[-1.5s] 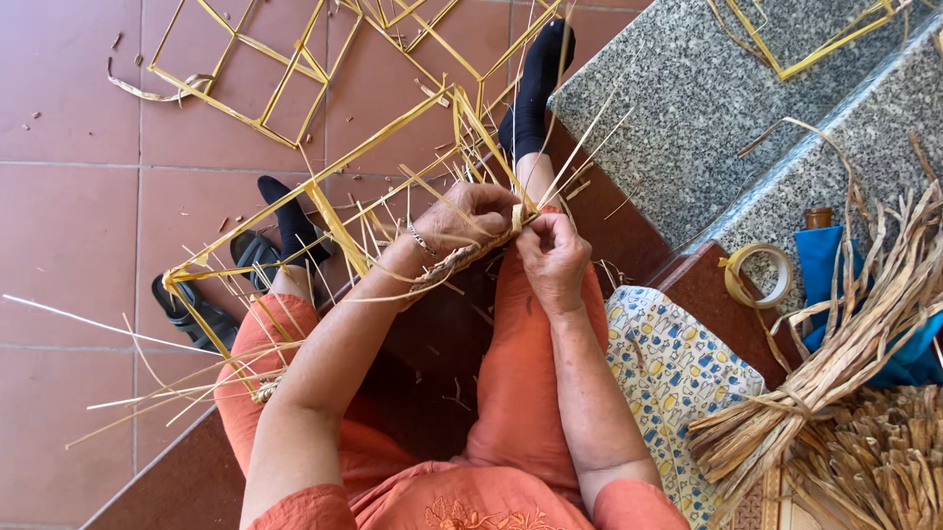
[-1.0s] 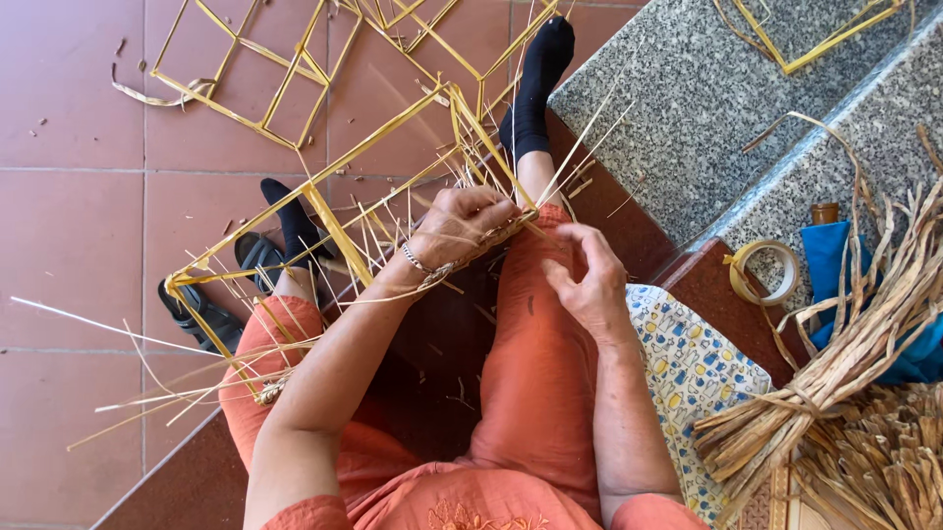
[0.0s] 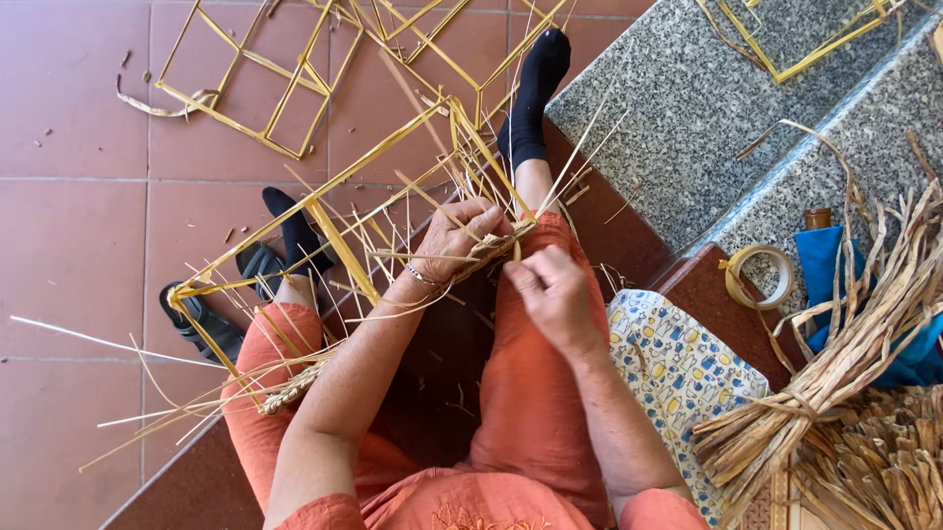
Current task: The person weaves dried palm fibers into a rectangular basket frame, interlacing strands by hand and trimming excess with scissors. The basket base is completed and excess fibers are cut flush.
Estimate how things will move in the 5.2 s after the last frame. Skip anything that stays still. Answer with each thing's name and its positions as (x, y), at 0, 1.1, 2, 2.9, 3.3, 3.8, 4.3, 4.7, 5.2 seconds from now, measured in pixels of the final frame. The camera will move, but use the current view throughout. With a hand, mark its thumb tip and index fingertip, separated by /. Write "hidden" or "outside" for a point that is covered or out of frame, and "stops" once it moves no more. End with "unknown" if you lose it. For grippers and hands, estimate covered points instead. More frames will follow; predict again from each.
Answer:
left hand: (501, 215)/(505, 224) (497, 215)/(514, 199) (511, 214)/(509, 207) (519, 218)/(517, 207) (517, 222)/(515, 227) (515, 226)/(518, 230) (497, 226)/(508, 221) (515, 222)/(516, 219) (526, 213)/(518, 203)
right hand: (509, 264)/(521, 277) (524, 229)/(529, 211) (521, 232)/(533, 232) (522, 230)/(533, 231) (522, 238)/(529, 231) (531, 233)/(535, 238) (560, 239)/(556, 243) (577, 239)/(576, 240) (539, 220)/(544, 212)

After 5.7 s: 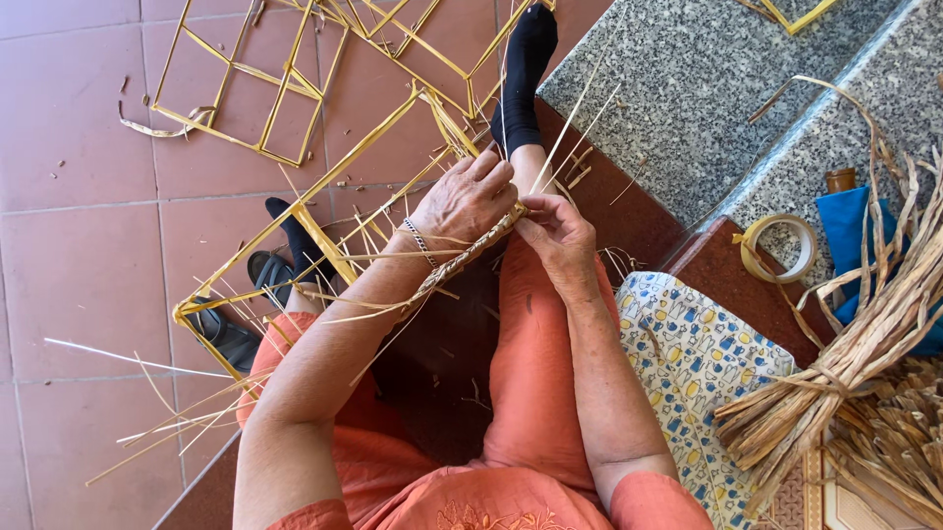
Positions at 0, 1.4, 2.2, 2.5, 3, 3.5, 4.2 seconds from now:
left hand: (501, 218)/(503, 202) (507, 213)/(508, 213) (505, 218)/(508, 215) (509, 213)/(514, 216) (516, 192)/(512, 199) (516, 193)/(516, 201) (504, 196)/(509, 200)
right hand: (520, 222)/(524, 202) (512, 221)/(528, 216) (529, 224)/(536, 231) (548, 218)/(555, 225) (529, 217)/(535, 214) (531, 210)/(540, 219) (513, 205)/(526, 192)

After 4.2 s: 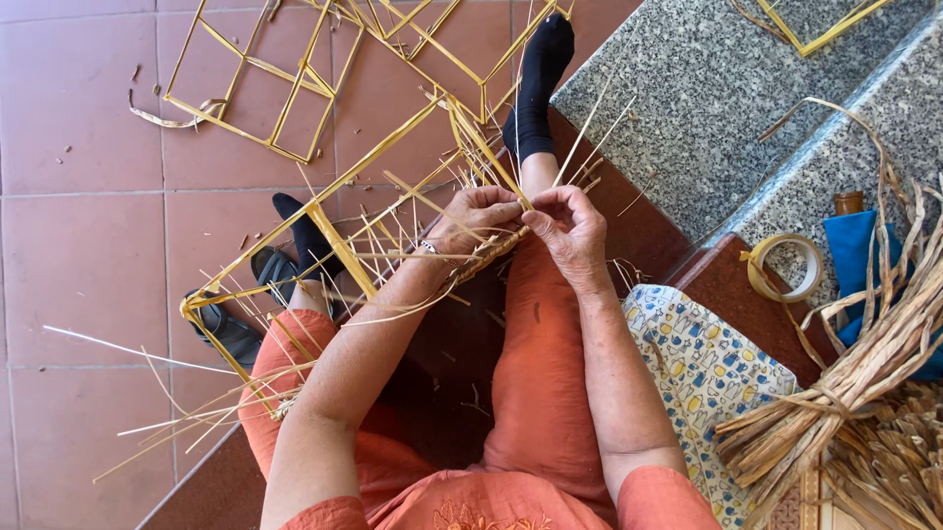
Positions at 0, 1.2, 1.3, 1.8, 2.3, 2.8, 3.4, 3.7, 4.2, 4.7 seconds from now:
rectangular yellow basket frame with woven base: (380, 255) (384, 256) (384, 255) (375, 243) (364, 250) (369, 257) (379, 279) (377, 295) (377, 295) (395, 275)
left hand: (517, 205)/(522, 209) (521, 215)/(534, 214) (506, 214)/(522, 210) (405, 396)/(407, 382) (273, 357)/(267, 341) (241, 325)/(241, 310) (267, 363)/(235, 350) (350, 388)/(353, 379) (449, 357)/(459, 342) (460, 308)/(472, 304)
right hand: (527, 214)/(540, 202) (539, 214)/(534, 205) (538, 210)/(541, 207) (539, 184)/(551, 195) (539, 171)/(531, 182) (563, 249)/(562, 260) (655, 329)/(650, 329) (694, 481)/(698, 484) outside (677, 525)/(705, 517)

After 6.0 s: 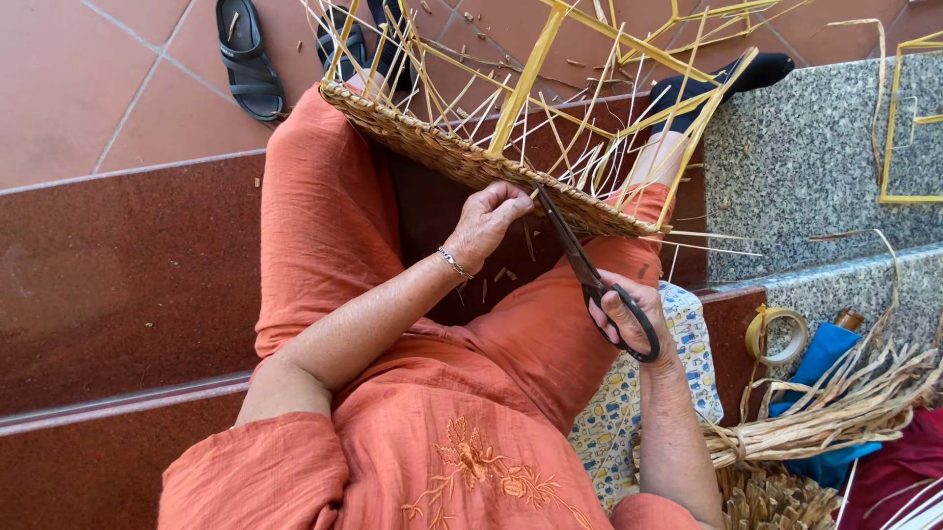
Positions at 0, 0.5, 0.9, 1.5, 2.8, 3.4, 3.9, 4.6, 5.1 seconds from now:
rectangular yellow basket frame with woven base: (513, 110) (516, 110) (519, 117) (519, 114) (518, 116) (516, 115) (518, 113) (510, 156) (491, 201)
large black-handled scissors: (592, 283) (591, 303) (562, 307) (544, 290) (515, 264) (514, 269) (566, 346) (704, 330) (676, 296)
left hand: (526, 203)/(528, 206) (513, 213)/(506, 230) (519, 172)/(519, 168) (544, 182)/(535, 170) (532, 190)/(535, 181) (521, 189)/(543, 177) (458, 198)/(446, 182) (372, 164)/(402, 171) (356, 271)/(379, 260)
right hand: (607, 295)/(585, 271) (601, 330)/(583, 293) (602, 359)/(554, 307) (618, 330)/(526, 299) (559, 296)/(492, 279) (551, 283)/(477, 276) (545, 371)/(551, 339) (673, 343)/(679, 326) (639, 316)/(662, 302)

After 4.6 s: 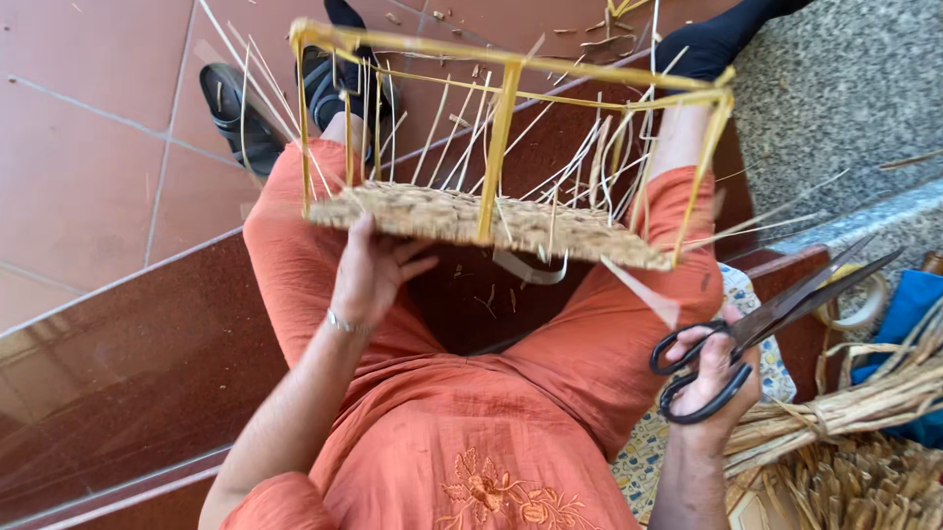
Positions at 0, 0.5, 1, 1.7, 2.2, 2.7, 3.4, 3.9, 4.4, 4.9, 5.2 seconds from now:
rectangular yellow basket frame with woven base: (501, 165) (494, 212) (495, 213) (489, 194) (473, 191) (484, 191) (483, 192) (481, 190) (495, 192) stops
large black-handled scissors: (744, 333) (718, 300) (734, 329) (730, 342) (488, 298) (469, 302) (477, 303) (502, 299) (501, 302) (500, 303) (509, 301)
left hand: (363, 212)/(398, 203) (379, 309)/(399, 293) (384, 305)/(403, 288) (390, 296)/(408, 292) (366, 262)/(367, 253) (377, 279)/(382, 275) (374, 278)/(374, 271) (401, 267)/(407, 265) (414, 270)/(419, 260) (421, 268)/(427, 254) (407, 261)/(420, 242)
right hand: (717, 335)/(724, 310) (676, 305)/(701, 284) (685, 334)/(719, 313) (675, 391)/(717, 310) (499, 345)/(496, 277) (476, 355)/(472, 282) (495, 335)/(478, 284) (521, 355)/(516, 285) (521, 349)/(511, 287) (523, 339)/(505, 284) (533, 335)/(517, 286)

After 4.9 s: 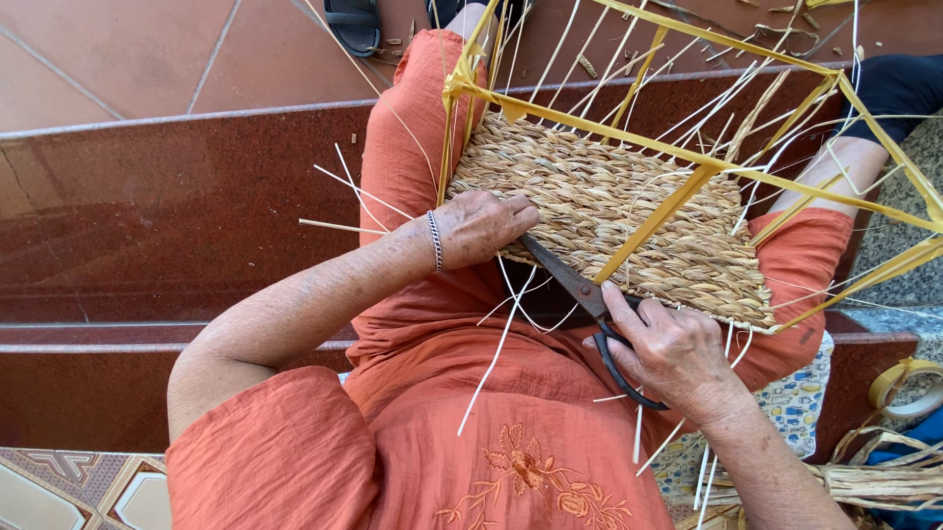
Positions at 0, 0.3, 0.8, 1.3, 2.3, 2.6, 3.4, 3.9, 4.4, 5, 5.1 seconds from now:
rectangular yellow basket frame with woven base: (628, 184) (628, 185) (625, 185) (625, 187) (627, 189) (623, 192) (613, 194) (606, 193) (600, 196) stops
large black-handled scissors: (592, 300) (602, 302) (596, 304) (586, 301) (763, 350) (688, 314) (681, 298) (633, 234) (611, 225) (601, 217) (597, 214)
left hand: (510, 231)/(523, 219) (498, 218)/(520, 204) (492, 239)/(499, 230) (505, 237)/(507, 228) (475, 263)/(474, 260) (549, 234)/(556, 224) (518, 222)/(533, 214) (505, 179)/(513, 171) (517, 174)/(519, 170) (517, 171)/(518, 160) (511, 171)/(516, 154)
right hand: (602, 343)/(606, 285) (613, 343)/(619, 291) (601, 364)/(614, 294) (600, 348)/(599, 289) (739, 398)/(787, 346) (694, 364)/(708, 305) (694, 346)/(704, 291) (644, 271)/(647, 231) (629, 260)/(631, 232) (615, 244)/(612, 209) (611, 241)/(608, 206)

